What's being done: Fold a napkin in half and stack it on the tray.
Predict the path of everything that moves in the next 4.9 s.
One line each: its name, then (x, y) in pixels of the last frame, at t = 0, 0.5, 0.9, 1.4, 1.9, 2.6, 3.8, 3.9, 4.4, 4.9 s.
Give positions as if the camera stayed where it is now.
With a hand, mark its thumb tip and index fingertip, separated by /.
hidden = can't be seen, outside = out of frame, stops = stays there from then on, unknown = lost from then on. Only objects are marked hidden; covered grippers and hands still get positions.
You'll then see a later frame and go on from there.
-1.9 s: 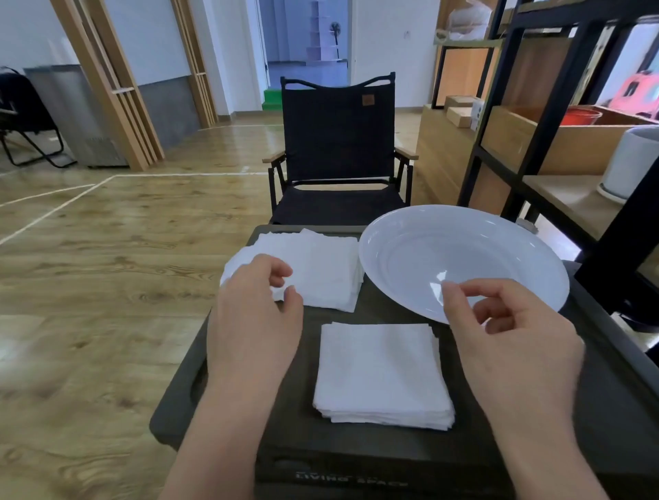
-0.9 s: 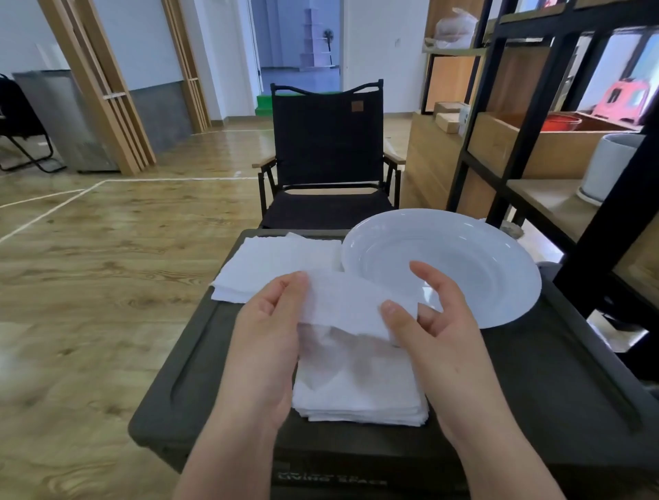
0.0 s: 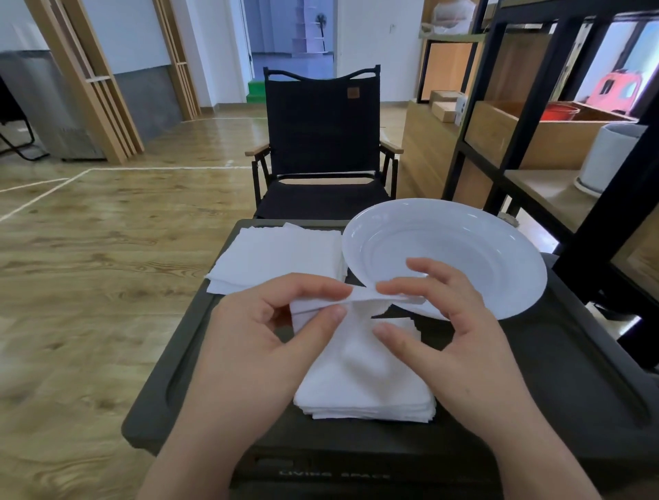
white paper napkin: (357, 301) (370, 326) (361, 351) (366, 368) (366, 368) (366, 368) (366, 368) (366, 368) (366, 368) hidden
white paper napkin: (280, 256) (280, 256) (280, 256) (280, 256) (280, 256) (280, 256) (304, 244) (322, 254) (420, 234) (422, 312)
left hand: (340, 314)/(353, 295) (328, 290)/(329, 282) (314, 306)/(315, 321) (285, 288)/(278, 283) (283, 275)/(287, 277) (339, 284)/(324, 271) (314, 248)/(312, 259) (303, 230)/(304, 244) (277, 188)/(319, 191) (328, 251)/(337, 245)
right hand: (363, 336)/(374, 289) (418, 292)/(397, 282) (395, 313)/(399, 337) (388, 321)/(414, 321) (398, 304)/(419, 301) (390, 305)/(414, 299) (403, 300)/(421, 296) (402, 300)/(420, 298) (375, 287)/(441, 216) (409, 302)/(392, 293)

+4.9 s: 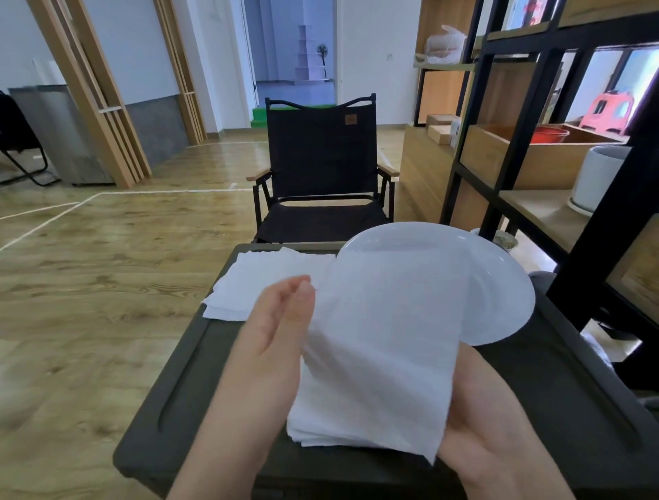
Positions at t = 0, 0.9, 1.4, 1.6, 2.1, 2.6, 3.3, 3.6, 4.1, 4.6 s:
white paper napkin: (383, 345) (318, 338) (352, 380) (349, 362) (353, 391) (346, 402) (346, 402) (346, 402) (346, 402) hidden
white paper napkin: (266, 278) (266, 278) (266, 278) (266, 278) (266, 278) (266, 278) (297, 280) (361, 328) (341, 345) (358, 377)
left hand: (308, 283)/(322, 274) (319, 331)/(301, 258) (314, 322)/(341, 316) (322, 325)/(335, 319) (315, 332)/(298, 309) (295, 316)/(290, 293) (276, 255)/(289, 270) (295, 281)/(323, 283) (325, 334)/(325, 316) (324, 327)/(336, 334)
right hand: (393, 328)/(375, 321) (384, 333)/(378, 310) (381, 349)/(380, 346) (416, 302)/(400, 277) (381, 363)/(395, 335) (375, 367)/(396, 332) (387, 329)/(404, 314) (389, 327)/(388, 278) (376, 329)/(382, 285) (399, 319)/(380, 325)

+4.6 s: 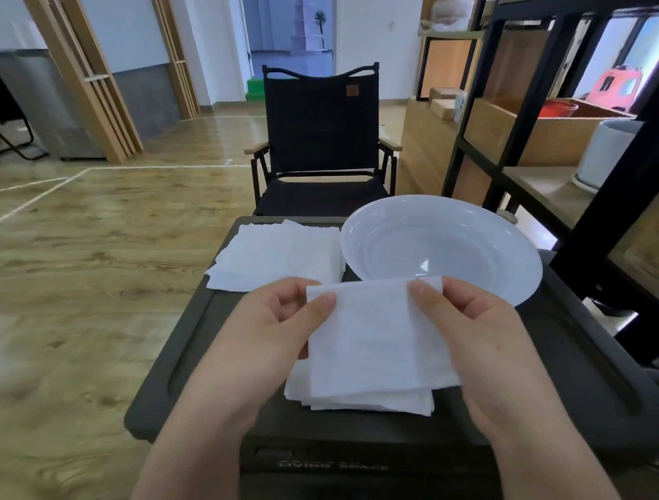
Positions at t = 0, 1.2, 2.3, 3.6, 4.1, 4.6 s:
white paper napkin: (377, 337) (362, 366) (362, 366) (362, 366) hidden hidden
white paper napkin: (278, 255) (297, 253) (359, 339) (358, 288) (358, 331) (370, 359)
left hand: (335, 294)/(346, 301) (260, 228)/(285, 220) (335, 317)/(343, 304) (334, 305)/(333, 292) (324, 301)/(323, 323) (281, 306)/(274, 293)
right hand: (411, 285)/(391, 291) (390, 289)/(412, 265) (401, 285)/(384, 259) (389, 316)/(380, 278) (388, 301)/(402, 346) (382, 330)/(423, 348)

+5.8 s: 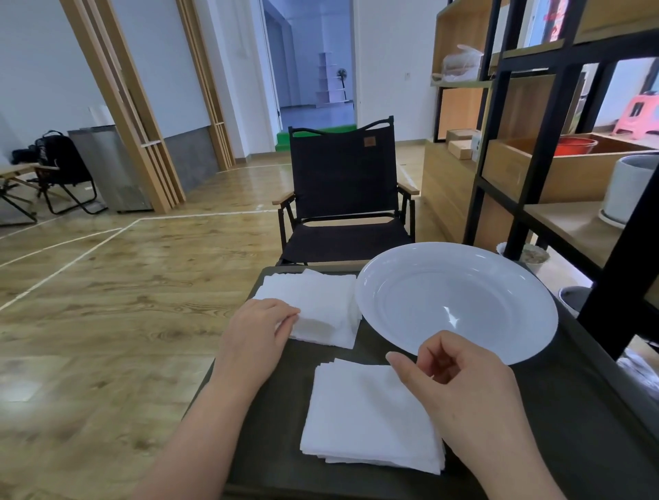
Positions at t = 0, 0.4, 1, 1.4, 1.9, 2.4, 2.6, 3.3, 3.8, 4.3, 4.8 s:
white paper napkin: (311, 306) (294, 314) (369, 389) (353, 385) (342, 375) (359, 373) (359, 388) (369, 424) stops
white paper napkin: hidden hidden (297, 305) (297, 305) (297, 305) (297, 305) (297, 305) (310, 303) (321, 295) (372, 357) (359, 363)
left hand: (290, 319)/(297, 315) (248, 306)/(263, 298) (349, 360)/(340, 308) (355, 373)/(364, 347) (340, 362)/(339, 343) (340, 352)/(348, 346) (322, 356)/(338, 368) (313, 322)/(327, 299) (289, 278)/(300, 303) (318, 312)/(312, 290) (330, 348)/(325, 337)
right hand: (388, 359)/(423, 383) (393, 344)/(406, 353) (413, 349)/(420, 315) (396, 340)/(397, 307) (386, 365)/(382, 356) (407, 351)/(382, 354) (403, 365)/(417, 409) (401, 341)/(425, 340) (409, 336)/(424, 338) (384, 345)/(428, 284) (375, 367)/(402, 283)

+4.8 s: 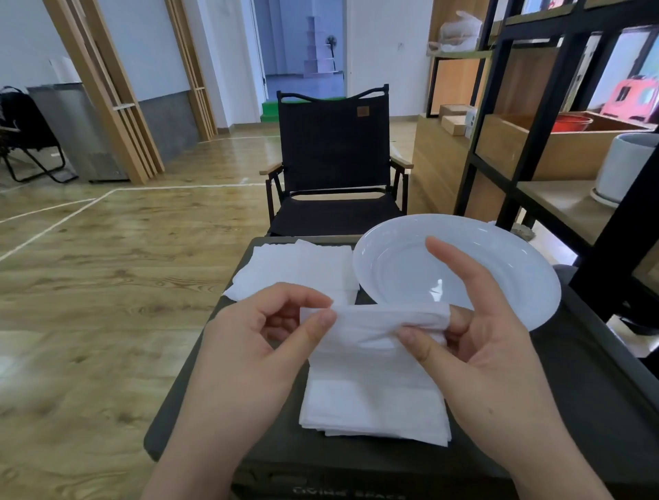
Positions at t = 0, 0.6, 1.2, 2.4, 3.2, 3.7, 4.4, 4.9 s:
white paper napkin: (375, 330) (372, 340) (371, 375) (378, 395) stops
white paper napkin: (297, 270) (297, 270) (297, 270) (324, 249) (390, 328) (407, 322) (431, 310) (405, 332)
white paper napkin: hidden hidden hidden hidden hidden hidden (263, 318) (239, 341)
left hand: (335, 315)/(329, 304) (339, 309)/(354, 325) (324, 334)/(309, 361) (287, 234)/(308, 243) (346, 307)/(325, 257) (334, 307)/(332, 295) (223, 323)/(215, 308) (351, 294)/(349, 250)
right hand: (386, 336)/(421, 243) (413, 315)/(393, 321) (409, 342)/(426, 360) (409, 309)/(417, 292) (444, 298)/(461, 238) (482, 288)/(465, 272) (500, 285)/(474, 262) (465, 292)/(428, 269)

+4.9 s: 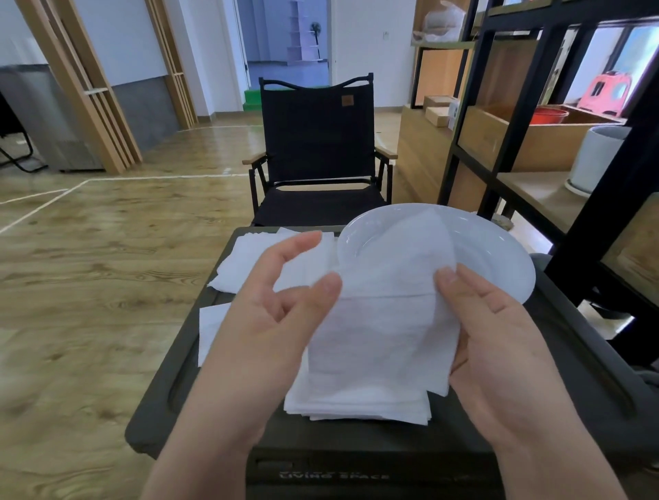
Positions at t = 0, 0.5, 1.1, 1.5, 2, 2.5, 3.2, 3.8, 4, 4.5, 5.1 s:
white paper napkin: (383, 309) (384, 322) (372, 304) (354, 359) (387, 393) stops
white paper napkin: (216, 330) (216, 330) (216, 330) (216, 330) (247, 312) (272, 279) (304, 323) (313, 354) (327, 349) (352, 326) (399, 317)
left hand: (333, 278)/(332, 236) (346, 313)/(346, 290) (324, 288)/(332, 293) (308, 333)/(297, 356) (239, 327)/(240, 324) (249, 253)/(259, 273) (294, 279)/(316, 281) (309, 306)/(338, 314) (323, 282)/(325, 268) (345, 291)/(348, 287) (358, 346)/(395, 309)
right hand: (445, 276)/(410, 255) (396, 313)/(392, 289) (403, 288)/(396, 286) (380, 337)/(399, 315) (379, 309)/(405, 292) (364, 307)/(367, 259) (375, 306)/(362, 297) (352, 333)/(349, 289) (378, 312)/(363, 296) (409, 299)/(395, 280) (433, 294)/(399, 280)

